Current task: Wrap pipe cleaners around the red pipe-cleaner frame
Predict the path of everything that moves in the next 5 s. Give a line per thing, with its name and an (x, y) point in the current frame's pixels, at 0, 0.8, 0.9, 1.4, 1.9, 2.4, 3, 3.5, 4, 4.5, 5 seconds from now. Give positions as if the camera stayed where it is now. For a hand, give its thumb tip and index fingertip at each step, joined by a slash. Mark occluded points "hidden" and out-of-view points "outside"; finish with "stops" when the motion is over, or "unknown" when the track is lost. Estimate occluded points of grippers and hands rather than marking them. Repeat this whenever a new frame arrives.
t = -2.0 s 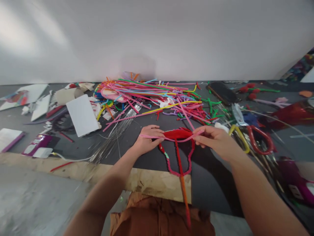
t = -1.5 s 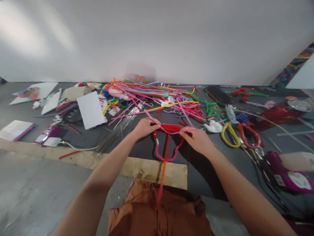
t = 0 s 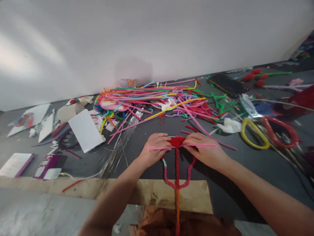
pink pipe cleaner: (180, 146) (177, 147) (177, 147) (177, 145) (175, 144) (176, 144) (175, 146) (177, 148) (173, 145) (174, 144) (176, 147)
left hand: (170, 148)/(172, 147) (171, 146)/(175, 147) (172, 146)/(175, 146) (173, 148)/(176, 149) (172, 145)/(175, 146) (170, 145)/(173, 145) (173, 149)/(175, 149) (169, 143)/(170, 145) (170, 143)/(171, 145) (170, 143)/(171, 145) (167, 141)/(167, 143)
right hand: (186, 144)/(183, 146) (182, 144)/(180, 145) (181, 145)/(180, 145) (180, 145)/(179, 146) (180, 145)/(177, 145) (178, 145)/(177, 146) (177, 146)/(172, 144) (178, 147)/(176, 149) (178, 146)/(173, 146) (176, 145)/(173, 143) (182, 147)/(181, 150)

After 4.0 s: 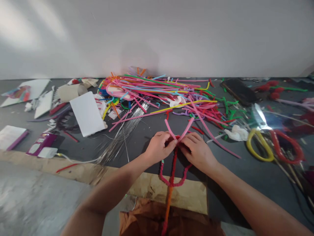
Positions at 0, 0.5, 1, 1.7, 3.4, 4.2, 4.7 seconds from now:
left hand: (175, 140)/(175, 142) (175, 140)/(175, 142) (172, 138)/(171, 140) (168, 139)/(169, 140) (176, 145)/(178, 145) (174, 147)/(178, 147) (179, 165)/(177, 146)
right hand: (182, 144)/(177, 144) (181, 143)/(178, 141) (187, 146)/(186, 149) (183, 146)/(182, 149) (215, 165)/(210, 160) (188, 149)/(181, 148) (188, 149)/(181, 148)

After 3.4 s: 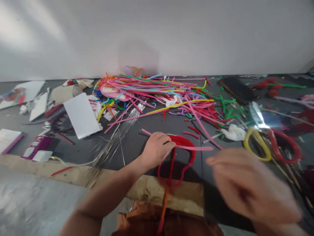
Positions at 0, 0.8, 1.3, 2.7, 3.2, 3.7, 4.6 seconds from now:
red pipe-cleaner frame: (172, 164) (171, 164) (172, 163) (173, 160) (173, 159) (173, 157) (173, 156)
pink pipe cleaner: (177, 146) (175, 146) (176, 146) (175, 142) stops
left hand: (173, 146)/(174, 146) (170, 148)/(174, 148) (175, 167)/(173, 147) (173, 143)/(173, 142) (173, 158)/(176, 148) (174, 161)/(176, 145) (173, 163)/(175, 145)
right hand: (209, 168)/(203, 164) (185, 150)/(177, 149) (184, 150)/(177, 149) (180, 142)/(180, 141) (184, 144)/(180, 139) (182, 148)/(177, 141) (184, 149)/(182, 141)

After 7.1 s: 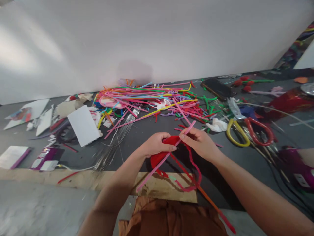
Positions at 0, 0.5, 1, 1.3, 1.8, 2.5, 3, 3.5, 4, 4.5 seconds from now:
red pipe-cleaner frame: (181, 166) (181, 161) (179, 162) (179, 162) (177, 165) (176, 166) (175, 162) stops
pink pipe cleaner: (169, 154) (169, 149) (168, 153) (167, 152) (167, 153) (167, 152) (164, 149) (163, 150) stops
left hand: (178, 149)/(171, 146) (177, 144)/(173, 139) (177, 147)/(177, 145) (177, 147)/(176, 144) (177, 148)/(174, 144) (179, 147)/(174, 146) (175, 141)/(171, 141) (174, 141)/(172, 141) (174, 142)/(173, 140) (173, 141)/(174, 139)
right hand: (180, 135)/(180, 137) (182, 133)/(183, 135) (180, 137)/(180, 139) (182, 136)/(182, 140) (178, 139)/(179, 143) (178, 141)/(179, 144) (182, 133)/(183, 139) (178, 144)/(172, 137) (175, 146)/(176, 150) (178, 141)/(180, 149)

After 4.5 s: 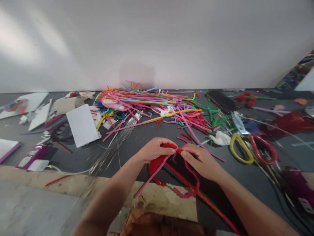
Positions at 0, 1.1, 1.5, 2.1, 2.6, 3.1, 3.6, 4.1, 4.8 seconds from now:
red pipe-cleaner frame: (177, 174) (179, 178) (180, 179) (181, 178) (187, 167) (187, 166) (187, 169) (186, 170) (184, 169)
pink pipe cleaner: (164, 161) (165, 166) (165, 167) (167, 166) (171, 156) (172, 154) (170, 158) (169, 162) (169, 158)
left hand: (177, 151)/(178, 148) (179, 155)/(181, 154) (179, 155)/(181, 154) (179, 155)/(180, 155) (178, 156)/(178, 143) (178, 146)/(177, 146) (180, 156)/(178, 143) (176, 154)/(182, 143) (176, 152)/(178, 144)
right hand: (182, 152)/(183, 160) (181, 156)/(174, 148) (181, 156)/(174, 150) (180, 154)/(177, 154) (188, 141)/(188, 143) (185, 144)/(187, 151) (183, 148)/(185, 154) (185, 148)/(184, 148) (188, 143)/(187, 150)

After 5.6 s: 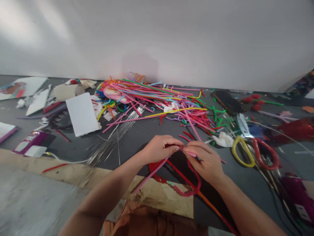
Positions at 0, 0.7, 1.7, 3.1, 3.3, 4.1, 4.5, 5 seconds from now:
red pipe-cleaner frame: (179, 172) (180, 175) (194, 156) hidden (156, 156) (157, 157) (166, 162) (169, 163)
pink pipe cleaner: (165, 161) (166, 163) (184, 140) hidden (156, 137) (162, 139) (168, 143) (170, 143)
left hand: (179, 148)/(185, 147) (179, 149)/(184, 152) (168, 127)/(170, 126) unknown
right hand: (187, 152)/(181, 152) (187, 149)/(184, 151) (205, 134)/(202, 139) (214, 158)/(186, 143) (208, 159)/(184, 144) (200, 139)/(196, 135) (190, 144)/(184, 141) (191, 141)/(186, 141)

